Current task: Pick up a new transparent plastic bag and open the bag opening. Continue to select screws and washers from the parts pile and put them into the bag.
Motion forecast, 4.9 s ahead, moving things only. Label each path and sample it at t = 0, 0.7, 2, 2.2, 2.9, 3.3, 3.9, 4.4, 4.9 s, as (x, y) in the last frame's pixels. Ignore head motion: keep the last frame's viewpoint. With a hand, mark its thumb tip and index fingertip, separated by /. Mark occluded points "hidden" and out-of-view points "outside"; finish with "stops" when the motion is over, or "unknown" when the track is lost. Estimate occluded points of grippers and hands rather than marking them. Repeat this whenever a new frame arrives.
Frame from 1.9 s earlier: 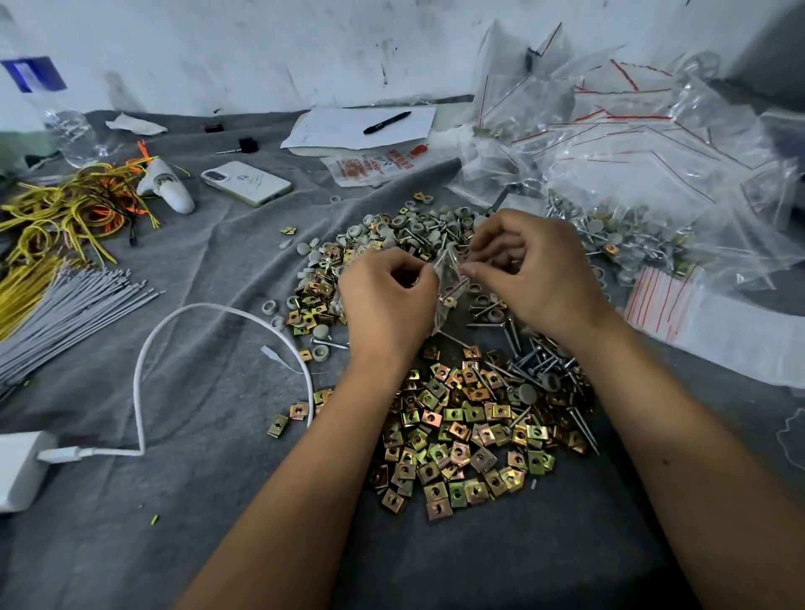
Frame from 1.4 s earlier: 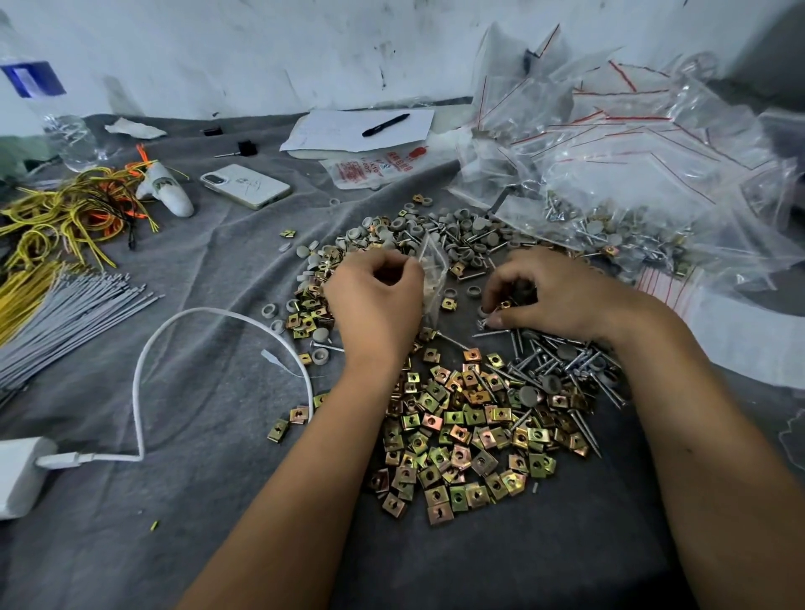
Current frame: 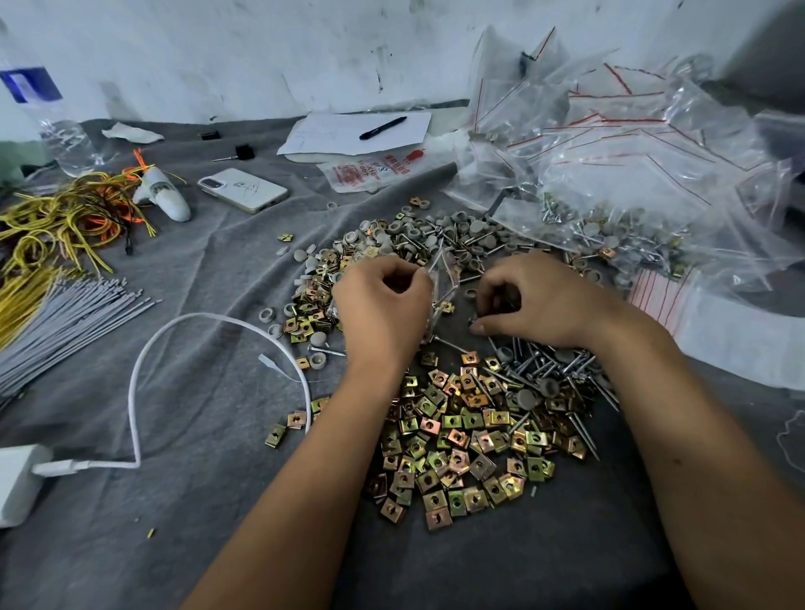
clear zip bag with red stripe: (441, 284) (448, 300) (414, 271) (424, 278) (433, 279) (420, 274) (439, 278) stops
silver screw: (477, 321) (463, 279) hidden hidden hidden hidden hidden hidden hidden
grey plastic washer cap: hidden hidden hidden hidden hidden hidden hidden (480, 287) (455, 257)
left hand: (419, 269)/(430, 276) (431, 270)/(438, 278) (383, 252)/(397, 259) (401, 257)/(413, 262) (407, 259)/(421, 267) (392, 258)/(405, 266) (410, 265)/(424, 273) stops
right hand: (469, 330)/(482, 319) (455, 289)/(445, 276) (443, 334)/(454, 333) (461, 258)/(463, 256) (450, 270)/(462, 248) (467, 318)/(477, 307) (471, 252)/(471, 247) (469, 289)/(477, 277) (457, 259)/(465, 246)

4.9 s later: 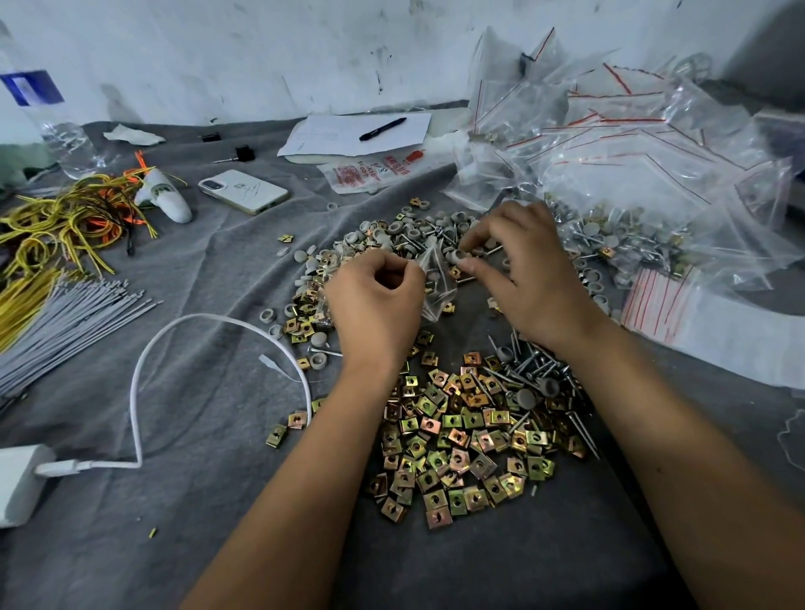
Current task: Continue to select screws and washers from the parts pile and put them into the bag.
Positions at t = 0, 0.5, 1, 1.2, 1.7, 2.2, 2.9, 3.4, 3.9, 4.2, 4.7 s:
clear zip bag with red stripe: (435, 282) (425, 277) (423, 280) (424, 280) (409, 277) (431, 278) (431, 277) (431, 274) (429, 276) (433, 280) (440, 284)
grey plastic washer cap: hidden hidden (448, 298) (454, 264) hidden hidden hidden hidden hidden hidden hidden
left hand: (410, 267)/(424, 274) (396, 263)/(410, 271) (396, 260)/(408, 268) (396, 261)/(408, 270) (395, 266)/(402, 274) (403, 258)/(416, 267) (404, 272)/(416, 270) (405, 264)/(416, 264) (401, 267)/(411, 266) (407, 271)/(415, 270) (419, 272)/(425, 270)
right hand: (457, 259)/(465, 246) (456, 287)/(446, 268) (455, 304)/(445, 289) (455, 271)/(453, 242) (424, 294)/(408, 280) (546, 263)/(583, 250) (482, 271)/(482, 257) (465, 258)/(464, 244) (482, 290)/(489, 284) (483, 291)/(494, 288) (452, 265)/(454, 255)

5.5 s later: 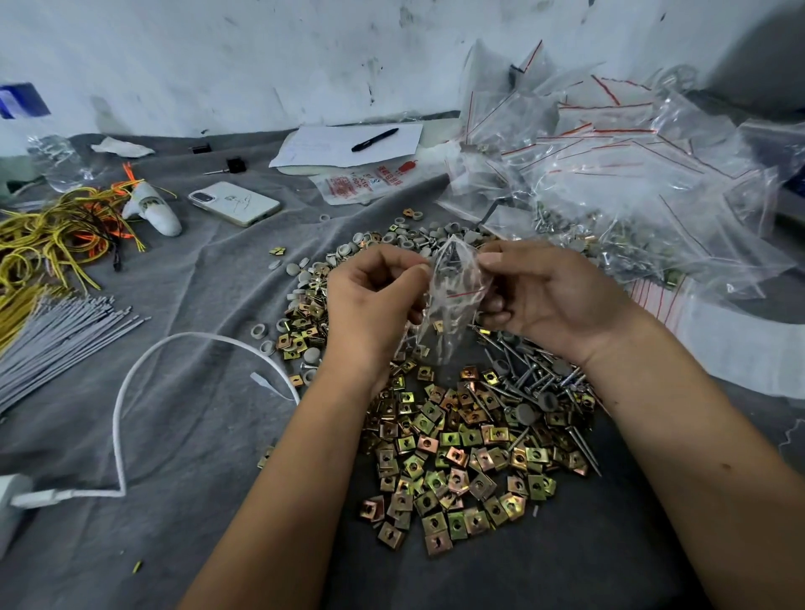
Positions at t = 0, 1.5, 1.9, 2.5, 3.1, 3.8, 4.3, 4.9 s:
clear zip bag with red stripe: (450, 299) (379, 283) (354, 288) (365, 295) (422, 301) (371, 273) (375, 277) (384, 283)
left hand: (423, 278)/(428, 272) (352, 264)/(352, 257) (310, 266)/(315, 255) (352, 280)/(354, 274) (404, 277)/(403, 273) (347, 261)/(346, 259) (351, 269)/(350, 261) (361, 270)/(360, 264)
right hand: (481, 267)/(485, 279) (452, 292)/(466, 288) (430, 295)/(416, 258) (453, 291)/(447, 284) (438, 282)/(442, 279) (445, 298)/(420, 278) (438, 315)/(448, 304) (431, 323)/(428, 304)

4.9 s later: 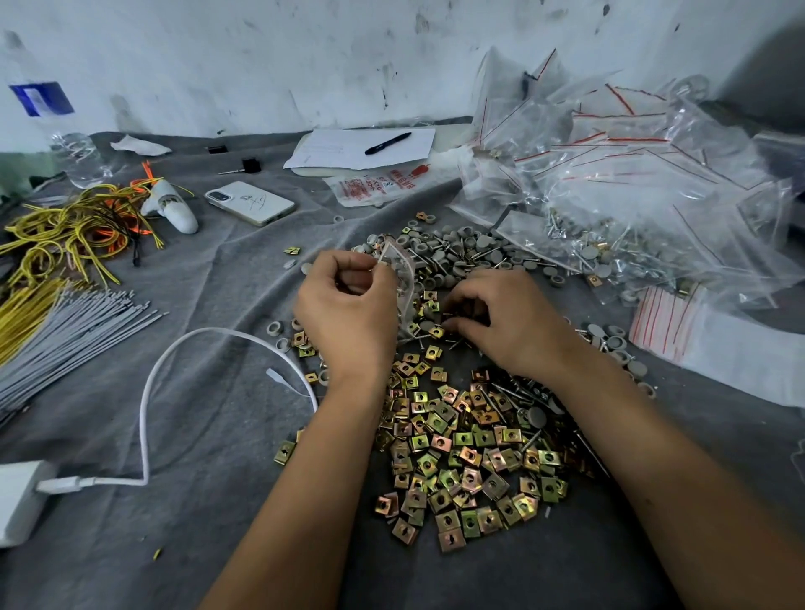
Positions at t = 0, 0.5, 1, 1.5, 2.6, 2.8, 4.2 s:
clear zip bag with red stripe: (400, 284) (432, 291) (439, 291) (405, 281) (416, 284) (415, 282) (441, 296)
brass square clip nut: (447, 318) (476, 272) (459, 265) hidden hidden hidden hidden
left hand: (377, 270)/(378, 265) (411, 281)/(412, 279) (419, 281)/(420, 280) (381, 272)/(384, 268) (390, 269)/(393, 269) (391, 269)/(392, 270) (427, 281)/(428, 282)
right hand: (444, 325)/(442, 306) (462, 283)/(470, 263) (460, 276)/(461, 253) (445, 318)/(448, 300) (466, 288)/(448, 270) (467, 301)/(451, 287) (458, 284)/(455, 266)

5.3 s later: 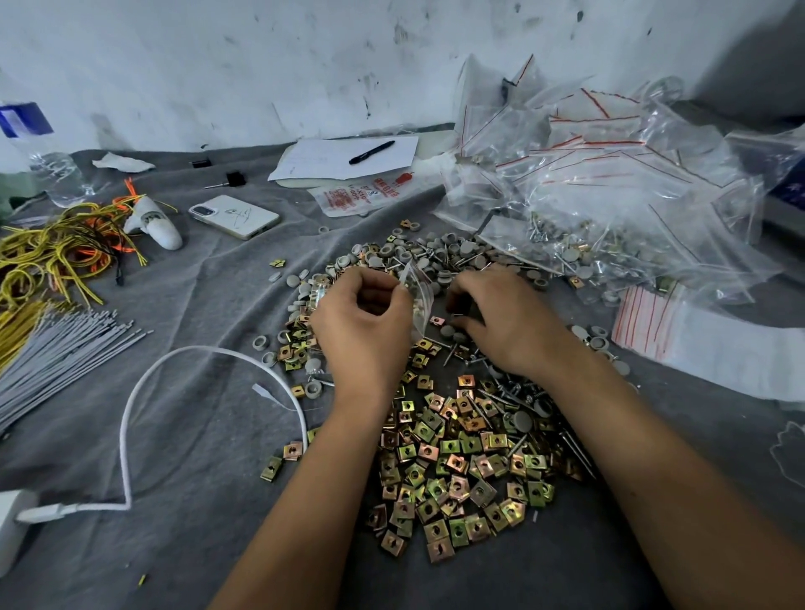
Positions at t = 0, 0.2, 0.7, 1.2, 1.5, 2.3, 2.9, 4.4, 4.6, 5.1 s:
clear zip bag with red stripe: (418, 298) (425, 301) (429, 301) (446, 318) (457, 298) (463, 311) (458, 341) (465, 318) (466, 317) (466, 326)
left hand: (396, 289)/(401, 287) (405, 293)/(408, 292) (411, 289)/(414, 288) (378, 257)/(402, 267) (416, 273)/(441, 296) (411, 281)/(423, 291) (437, 297)/(437, 297) (413, 286)/(413, 286) (414, 288)/(414, 290) (432, 302)/(430, 295)
right hand: (455, 319)/(450, 297) (446, 296)/(448, 281) (454, 268)/(445, 251) (453, 284)/(455, 280) (469, 258)/(468, 259) (489, 241)/(474, 250) (443, 283)/(437, 277) (484, 246)/(476, 248) (486, 244)/(478, 247) (465, 262)/(459, 259)

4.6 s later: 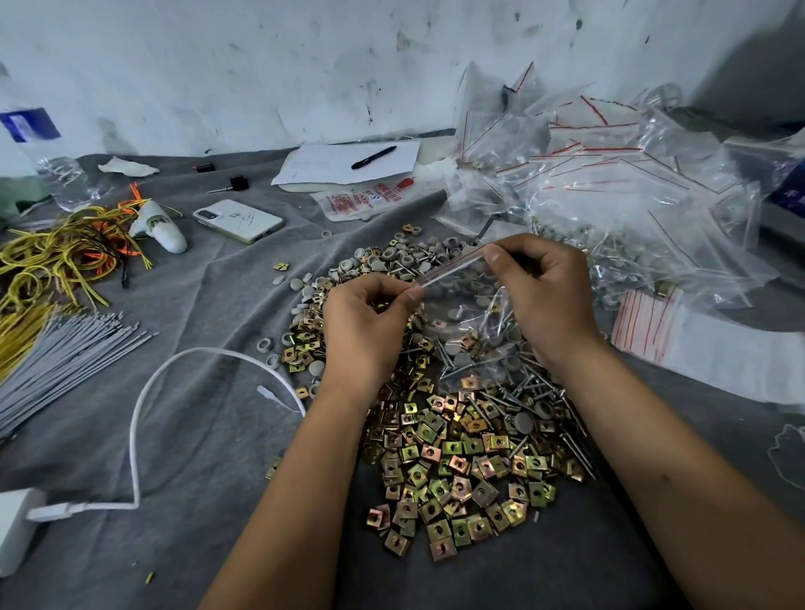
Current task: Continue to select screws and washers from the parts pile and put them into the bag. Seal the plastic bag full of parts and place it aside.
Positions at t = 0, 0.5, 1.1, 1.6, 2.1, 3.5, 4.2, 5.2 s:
clear zip bag with red stripe: (468, 321) (467, 329) (462, 342) (454, 355) (631, 200) (621, 215) stops
clear zip bag with red stripe: hidden hidden hidden hidden hidden (752, 356) outside (424, 312)
left hand: (417, 292)/(416, 294) (435, 306)/(433, 298) (443, 301)/(439, 310) (439, 310)/(443, 313) (620, 203)/(597, 176) (694, 347)/(690, 326) (732, 369)/(752, 348) (363, 287)/(347, 271)
right hand: (488, 249)/(480, 251) (467, 266)/(461, 263) (448, 287)/(444, 284) (445, 293)/(451, 302) (673, 150)/(674, 150) (708, 282)/(748, 328) outside (474, 281)/(477, 297)

